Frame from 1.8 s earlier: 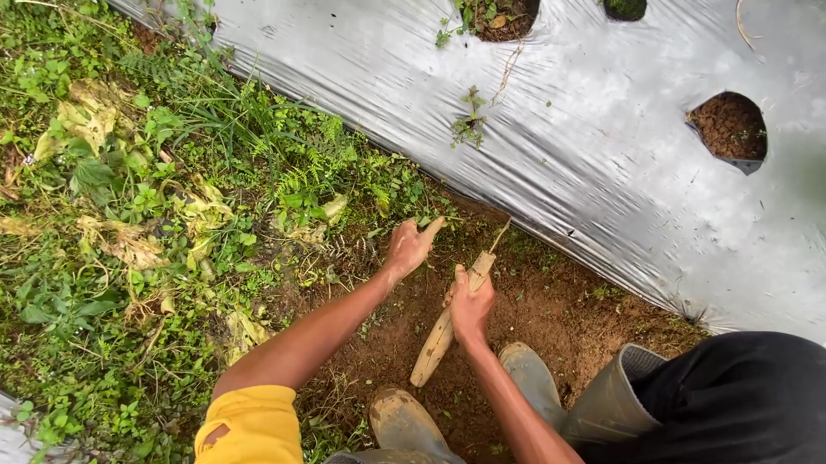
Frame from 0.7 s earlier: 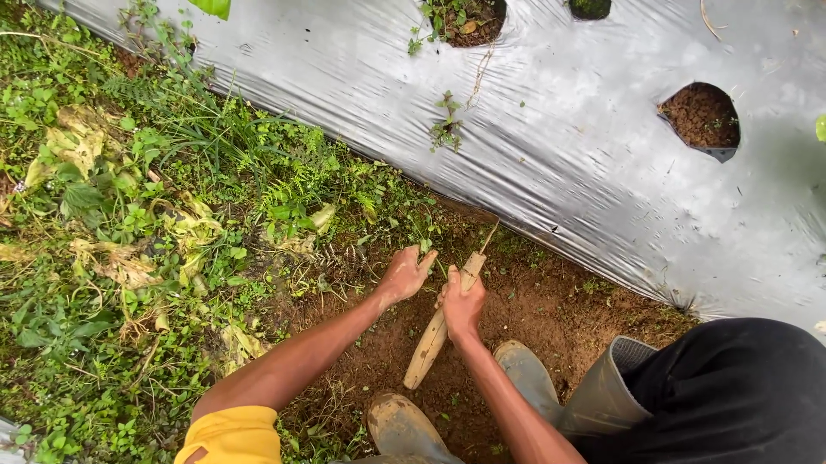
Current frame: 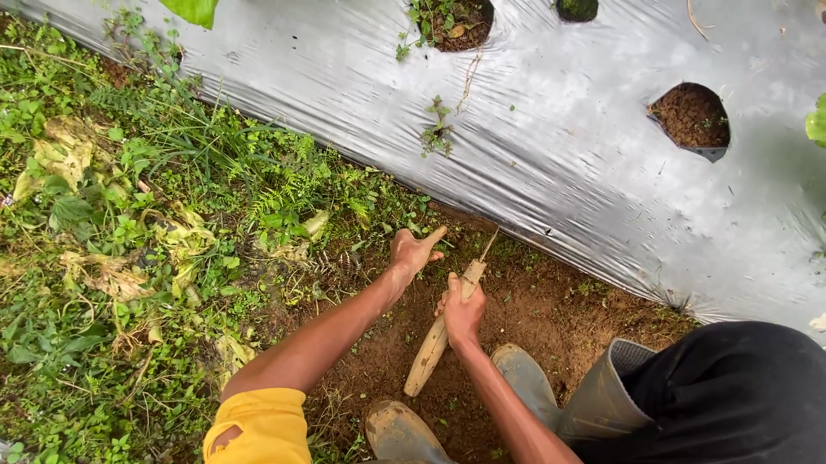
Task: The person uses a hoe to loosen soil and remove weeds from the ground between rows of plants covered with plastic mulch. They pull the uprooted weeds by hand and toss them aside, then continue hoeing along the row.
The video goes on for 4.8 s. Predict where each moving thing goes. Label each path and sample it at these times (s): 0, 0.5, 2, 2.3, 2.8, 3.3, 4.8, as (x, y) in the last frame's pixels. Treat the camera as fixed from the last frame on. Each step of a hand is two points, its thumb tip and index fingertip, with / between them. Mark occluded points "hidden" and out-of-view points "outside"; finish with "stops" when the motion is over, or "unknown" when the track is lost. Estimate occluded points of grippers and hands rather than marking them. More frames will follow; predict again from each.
small hoe with wooden handle: (467, 285) (467, 285) (467, 290) (463, 288) (460, 288) (446, 271) (431, 270)
handful of green weeds: hidden hidden (413, 216) (399, 207) (394, 200) (382, 213) (387, 239)
left hand: (443, 235)/(421, 244) (434, 241)/(425, 244) (425, 227)/(421, 236) (431, 213)/(390, 207) (401, 207)/(385, 190) (382, 223)/(376, 205) (385, 248)/(386, 232)
right hand: (454, 283)/(452, 291) (454, 282)/(451, 293) (455, 285)/(454, 290) (448, 281)/(449, 289) (449, 281)/(449, 292) (436, 265)/(437, 266) (415, 269)/(419, 268)

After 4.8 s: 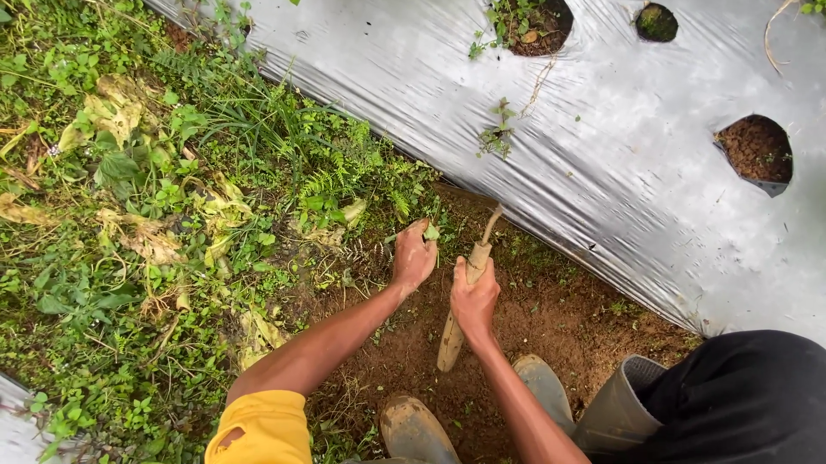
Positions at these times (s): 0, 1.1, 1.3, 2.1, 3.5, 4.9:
small hoe with wooden handle: (475, 267) (483, 280) (492, 278) (487, 281) (485, 285) (519, 291)
left hand: (426, 240)/(428, 224) (450, 231)/(444, 232) (451, 231)/(443, 228) (442, 231)/(436, 229) (438, 236)/(430, 234) (451, 226)/(440, 233)
right hand: (459, 264)/(463, 264) (466, 283)/(467, 285) (474, 275)/(475, 274) (472, 274)/(469, 278) (472, 284)/(469, 287) (503, 282)/(503, 289)

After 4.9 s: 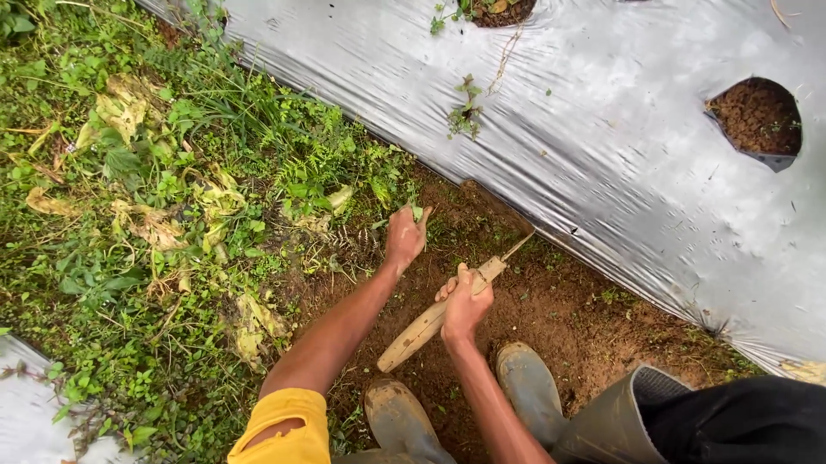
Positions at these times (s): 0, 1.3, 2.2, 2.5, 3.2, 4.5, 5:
small hoe with wooden handle: (480, 277) (499, 276) (458, 267) (448, 261) (423, 269) (429, 266) (429, 255)
handful of green weeds: (417, 213) (432, 233) (419, 230) (411, 220) (391, 222) (370, 227) (382, 233)
left hand: (428, 211)/(419, 219) (429, 253)/(424, 234) (414, 242)/(407, 228) (410, 231)/(404, 231) (397, 230)/(389, 226) (375, 232)/(373, 241) (381, 243)/(373, 234)
right hand: (465, 267)/(464, 274) (482, 272)/(487, 277) (451, 275)/(455, 266) (435, 272)/(443, 265) (410, 279)/(415, 286) (414, 274)/(414, 280) (414, 262)/(417, 266)

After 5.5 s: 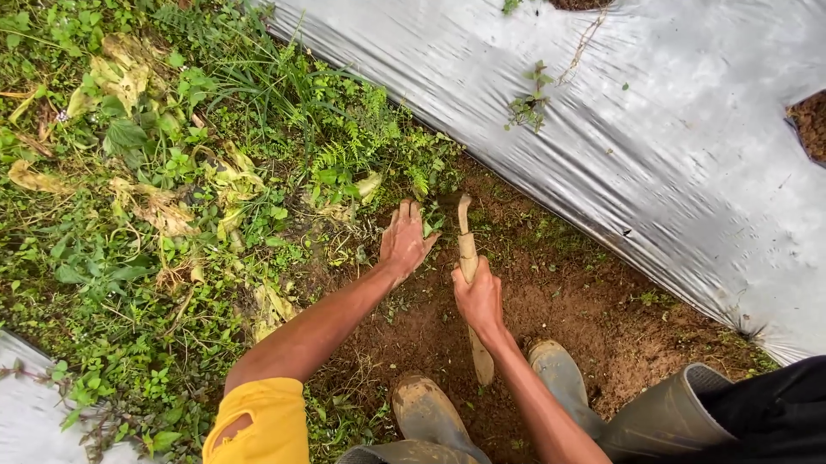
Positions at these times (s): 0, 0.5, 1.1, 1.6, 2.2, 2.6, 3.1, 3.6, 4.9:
small hoe with wooden handle: (469, 258) (474, 257) (480, 270) (458, 292) (466, 277) (440, 279) (446, 282) (465, 283) (430, 293)
handful of green weeds: (430, 223) (437, 222) (432, 234) (427, 243) (410, 265) (404, 271) stops
left hand: (436, 235)/(413, 205) (431, 241)/(421, 223) (424, 253)/(420, 242) (414, 255)/(410, 240) (399, 271)/(395, 248) (410, 271)/(401, 216) (428, 282)/(411, 200) (410, 245)/(405, 232) (397, 287)/(393, 268)
right hand: (459, 274)/(462, 273) (462, 268)/(465, 267) (463, 275)/(462, 282) (441, 293)/(442, 302) (447, 271)/(445, 277) (423, 278)/(420, 284) (426, 290)/(429, 297) (447, 299)/(450, 302) (410, 297)/(410, 301)

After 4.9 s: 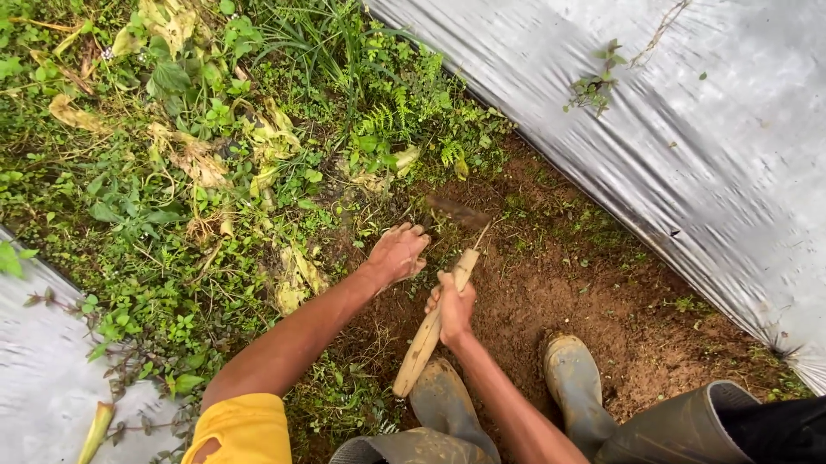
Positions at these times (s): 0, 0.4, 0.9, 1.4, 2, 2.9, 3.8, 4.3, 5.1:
small hoe with wooden handle: (461, 272) (455, 265) (457, 276) (445, 247) (492, 233) (494, 283) (499, 289) (474, 321) (457, 369)
left hand: (425, 263)/(422, 244) (422, 258)/(419, 236) (411, 209)/(391, 182) (402, 229)/(397, 220) (401, 265)/(400, 253) (392, 325)/(382, 318) (393, 379)/(394, 364) (431, 339)/(413, 332) (374, 359)/(366, 332)
right hand: (440, 273)/(439, 278) (435, 268)/(437, 274) (434, 278)/(437, 288) (428, 258)/(428, 265) (465, 244)/(463, 250) (477, 294)/(476, 300) (483, 297)/(484, 306) (455, 331)/(455, 337) (446, 383)/(448, 393)

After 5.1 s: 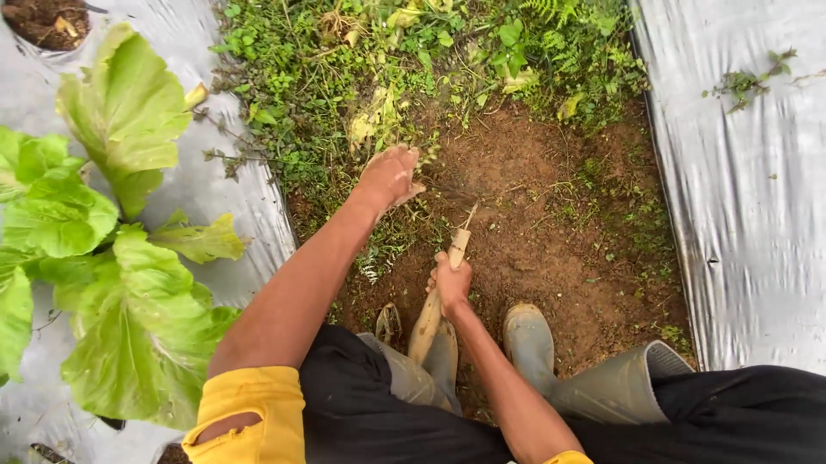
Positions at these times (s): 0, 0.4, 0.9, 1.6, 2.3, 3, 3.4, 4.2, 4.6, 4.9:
small hoe with wooden handle: (456, 251) (481, 239) (587, 236) (540, 253) (559, 255) (564, 250) (544, 255) (503, 258) (450, 247) (454, 243)
left hand: (411, 181)/(417, 161) (435, 206)/(430, 190) (383, 194)/(384, 185) (513, 204)/(520, 194) (587, 207)/(576, 173) (543, 206)/(539, 191) (518, 211)/(514, 198) (467, 207)/(461, 212) (420, 202)/(417, 206) (416, 213)/(416, 186)
right hand: (440, 255)/(437, 264) (470, 260)/(479, 267) (559, 234)/(557, 241) (529, 238)/(522, 245) (545, 242)/(539, 248) (546, 239)/(541, 246) (526, 245)/(522, 252) (484, 248)/(480, 252) (430, 253)/(429, 259) (446, 265)/(447, 267)

